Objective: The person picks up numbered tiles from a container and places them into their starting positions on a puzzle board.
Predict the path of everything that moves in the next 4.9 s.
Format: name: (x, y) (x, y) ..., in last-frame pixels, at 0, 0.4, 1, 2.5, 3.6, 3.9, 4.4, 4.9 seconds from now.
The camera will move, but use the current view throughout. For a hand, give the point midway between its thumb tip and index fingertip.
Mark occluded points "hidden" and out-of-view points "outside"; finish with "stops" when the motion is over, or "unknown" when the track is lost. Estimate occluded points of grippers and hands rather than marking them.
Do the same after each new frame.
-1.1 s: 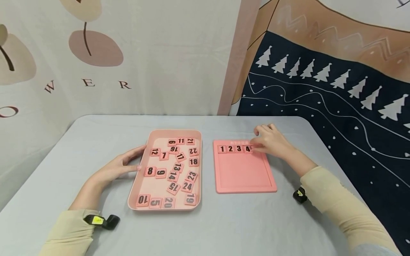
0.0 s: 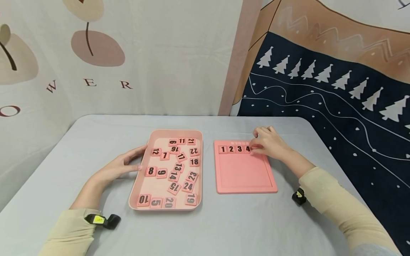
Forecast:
pink number 5 tile: (156, 203) (156, 203) (156, 203) (156, 203) (156, 200) (157, 197) (171, 184) (208, 171)
right hand: (245, 150) (233, 148) (200, 156) (154, 202) (153, 201) (153, 197) (167, 183) (204, 170)

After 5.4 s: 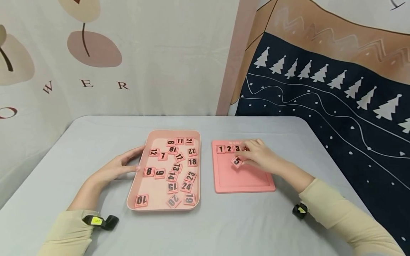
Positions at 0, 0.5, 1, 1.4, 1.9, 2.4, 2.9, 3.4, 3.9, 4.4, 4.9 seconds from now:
pink number 5 tile: (237, 161) (254, 153) (255, 151) stops
right hand: (233, 160) (250, 152) (252, 149) (252, 149) (251, 147) (250, 145) (250, 145) (242, 144) (211, 154) (175, 170) (158, 173)

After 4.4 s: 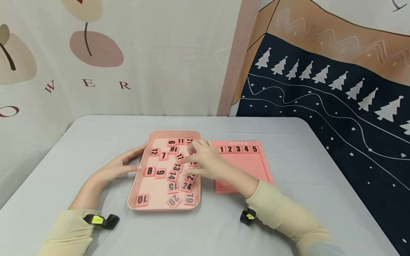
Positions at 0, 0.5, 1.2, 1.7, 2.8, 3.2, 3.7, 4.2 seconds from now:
pink number 6 tile: (161, 173) (161, 173) (161, 173) (160, 175) (203, 150) (218, 149) (223, 154) (223, 155)
right hand: (176, 169) (159, 172) (152, 175) (153, 177) (195, 152) (210, 151) (217, 156) (216, 157)

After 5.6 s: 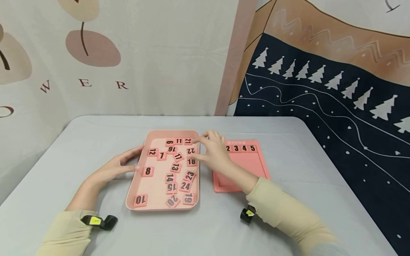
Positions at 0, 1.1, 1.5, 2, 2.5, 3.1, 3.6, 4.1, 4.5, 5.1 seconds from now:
pink number 7 tile: (162, 156) (162, 157) (163, 155) (178, 151) (205, 154) (228, 156) stops
right hand: (184, 150) (156, 158) (157, 156) (173, 153) (201, 155) (223, 157) (225, 157) (224, 156) (206, 155) (161, 171)

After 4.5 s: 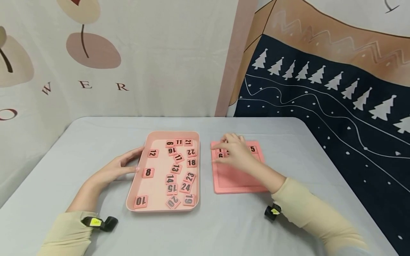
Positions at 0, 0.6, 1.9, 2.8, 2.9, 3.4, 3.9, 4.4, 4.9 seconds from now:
pink number 8 tile: (148, 173) (148, 173) (148, 172) (165, 169) (172, 168) (205, 162) (232, 159) (238, 156) (238, 156)
right hand: (206, 156) (161, 172) (144, 174) (162, 171) (168, 170) (202, 163) (228, 159) (235, 157) (234, 157)

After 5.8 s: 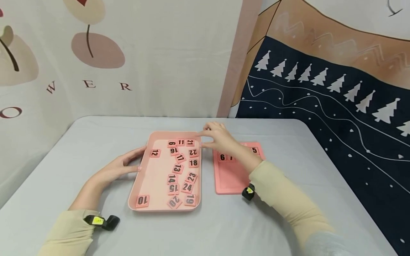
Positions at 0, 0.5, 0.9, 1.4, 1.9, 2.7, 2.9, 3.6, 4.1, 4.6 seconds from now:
pink number 9 tile: (172, 144) (172, 144) (172, 144) (172, 143) (172, 143) (172, 144) (172, 144) (181, 140) (199, 145) (226, 151)
right hand: (192, 141) (175, 138) (168, 140) (166, 142) (166, 142) (165, 145) (165, 145) (176, 142) (193, 146) (220, 153)

